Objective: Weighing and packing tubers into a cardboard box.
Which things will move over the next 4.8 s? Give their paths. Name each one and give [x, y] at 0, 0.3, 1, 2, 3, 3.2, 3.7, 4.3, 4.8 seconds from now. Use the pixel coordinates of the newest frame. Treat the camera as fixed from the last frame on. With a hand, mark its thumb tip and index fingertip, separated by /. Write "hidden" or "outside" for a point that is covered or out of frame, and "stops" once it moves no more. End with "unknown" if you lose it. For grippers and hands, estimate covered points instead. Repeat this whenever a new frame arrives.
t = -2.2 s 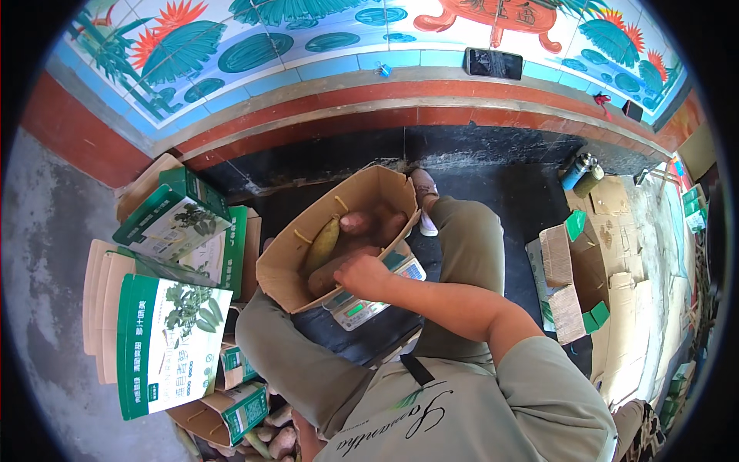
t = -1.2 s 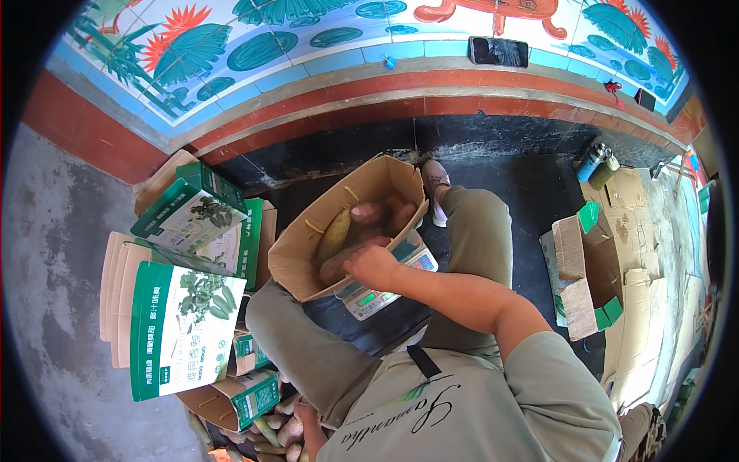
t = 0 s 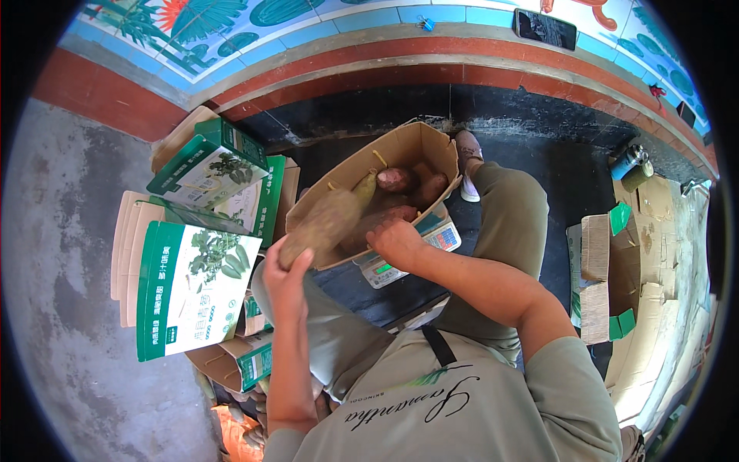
long brown tuber: [320, 228] [398, 193] stops
worn open carton with white and green flaps: [604, 274] [604, 274] [604, 274] [604, 274] [604, 274] [604, 274] [606, 267] [600, 183] [588, 179]
left hand: [311, 254]/[293, 234] [325, 223]/[301, 207] [256, 244]/[269, 249] [293, 234]/[292, 216] [297, 227]/[300, 220] [300, 230]/[304, 224] [299, 237]/[303, 230] [303, 239]/[306, 233] [302, 247]/[304, 237]
right hand: [384, 246]/[383, 240] [385, 249]/[381, 243] [380, 249]/[379, 241] [663, 141]/[672, 139] [680, 185]/[683, 185] [614, 230]/[627, 220] [595, 272]/[601, 268] [602, 203]/[602, 195] [568, 215]/[570, 205]

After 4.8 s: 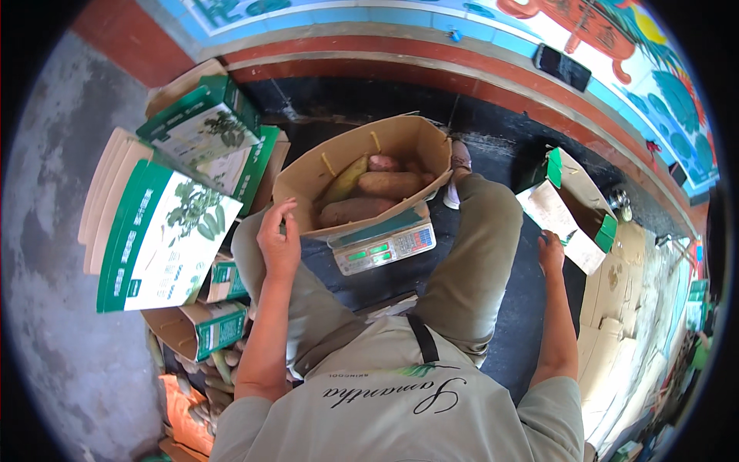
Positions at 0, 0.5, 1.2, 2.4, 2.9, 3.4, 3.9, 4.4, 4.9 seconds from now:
left hand: [289, 217]/[293, 208] [241, 292]/[236, 282] [320, 376]/[303, 360] [326, 348]/[316, 345] [331, 338]/[323, 336] [333, 342]/[325, 340] [317, 347]/[311, 345] [284, 337]/[280, 339] [185, 311]/[185, 308]
right hand: [543, 238]/[546, 230] [529, 177]/[529, 172] [524, 183]/[519, 178] [533, 205]/[532, 199] [536, 189]/[534, 184] [532, 193]/[533, 190] [521, 195]/[523, 192] [515, 199]/[517, 194] [508, 202]/[513, 192]

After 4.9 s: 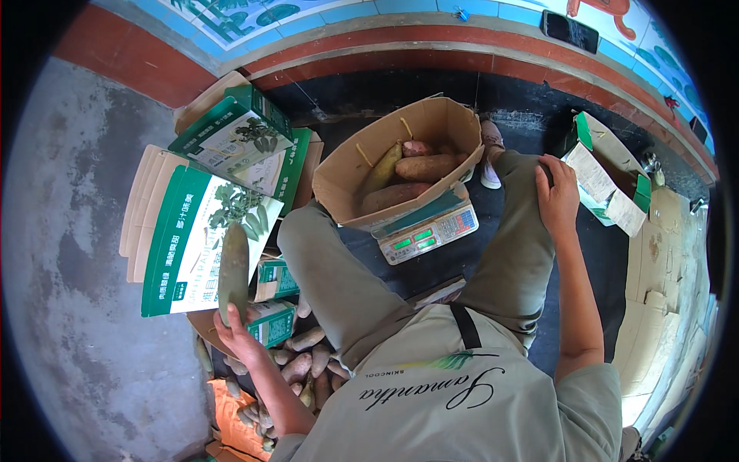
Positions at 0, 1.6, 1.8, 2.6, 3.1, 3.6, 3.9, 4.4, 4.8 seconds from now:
long green tuber: [233, 273] [374, 179] [374, 179] [374, 179] [374, 179] [374, 179] [378, 183] [388, 170] [436, 157]
left hand: [232, 305]/[232, 303] [346, 197]/[340, 186] [346, 195]/[342, 187] [384, 216]/[377, 205] [387, 230]/[380, 216] [396, 236]/[390, 218] stops
right hand: [543, 170]/[547, 160] [539, 172]/[543, 159] [538, 172]/[542, 157] [482, 162]/[480, 155] [448, 161]/[446, 155] [412, 154]/[411, 148] [404, 184]/[397, 167] [404, 167]/[405, 149] [441, 143]/[446, 128]

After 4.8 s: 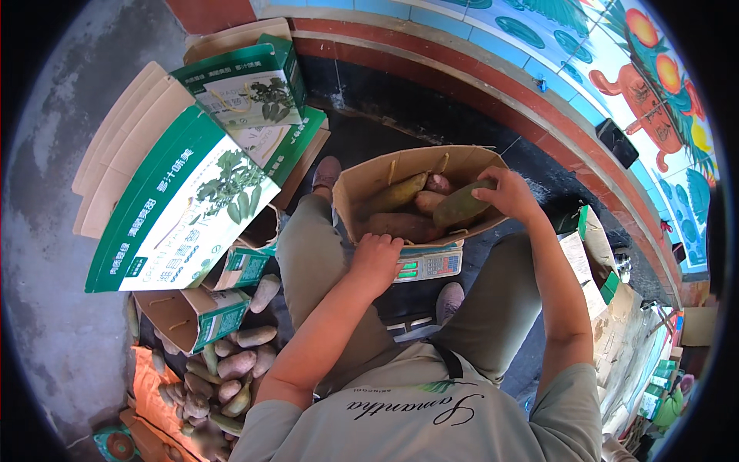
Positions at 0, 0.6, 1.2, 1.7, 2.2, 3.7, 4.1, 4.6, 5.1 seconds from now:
green-printed cardboard box with rope handles: [420, 196] [420, 196] [420, 196] [420, 196] [420, 196] [488, 209] [559, 293] [525, 379] [540, 378]
long green tuber: [463, 203] [448, 210] [468, 199] [458, 197] [425, 207] stops
left hand: [401, 267]/[401, 247] [400, 260]/[399, 239] [403, 257]/[401, 238] [405, 259]/[403, 244] [404, 260]/[403, 245] [417, 209]/[418, 210] [514, 258]/[518, 257] [523, 342]/[526, 339] [434, 173]/[437, 170]
right hand: [479, 195]/[485, 182] [463, 209]/[469, 191] [491, 194]/[500, 175] [486, 187]/[492, 173] [455, 203]/[456, 193] [518, 196]/[518, 195] [563, 305]/[567, 306] [545, 386]/[546, 387] [533, 293]/[532, 292]

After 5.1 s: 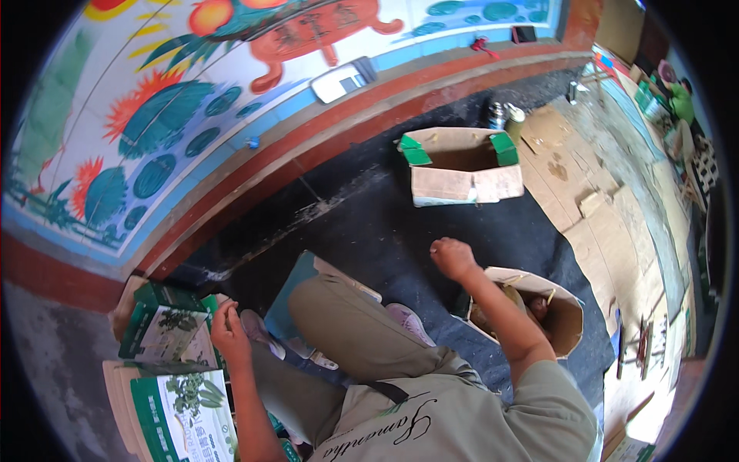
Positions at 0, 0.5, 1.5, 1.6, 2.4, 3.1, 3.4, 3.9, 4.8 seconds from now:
left hand: [233, 310]/[236, 304] [243, 340]/[240, 336] [248, 334]/[245, 332] [247, 335]/[246, 335] [243, 342]/[242, 340] [182, 400]/[164, 402] [174, 445]/[154, 444] outside outside
right hand: [436, 255]/[438, 253] [444, 311]/[444, 304] [507, 297]/[505, 293] [523, 288]/[522, 283] [447, 232]/[448, 229] [348, 238]/[346, 236] [321, 270]/[318, 269] [317, 275]/[313, 273] [328, 277]/[326, 275]

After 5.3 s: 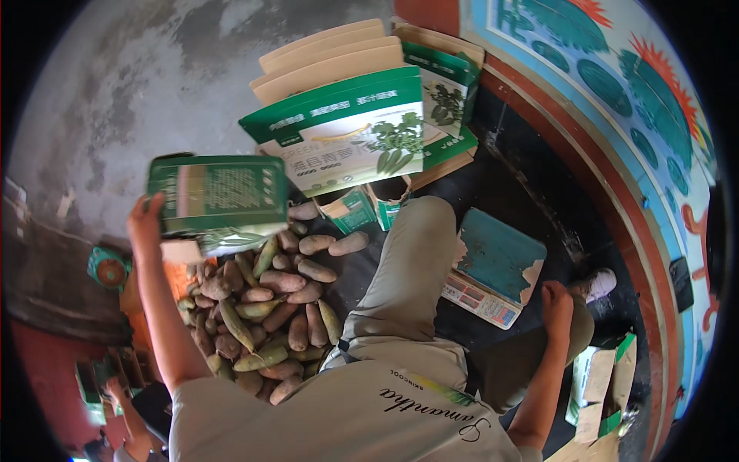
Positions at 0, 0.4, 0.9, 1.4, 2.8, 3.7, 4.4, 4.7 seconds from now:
green-printed cardboard box with rope handles: [217, 204] [154, 60] [637, 191] [528, 228] [519, 238] stops
right hand: [549, 290]/[550, 285] [547, 290]/[548, 286] [601, 300]/[609, 287] [586, 297]/[587, 287] [578, 290]/[581, 285] [571, 292]/[578, 288] [513, 345]/[514, 328] [424, 352]/[422, 337]

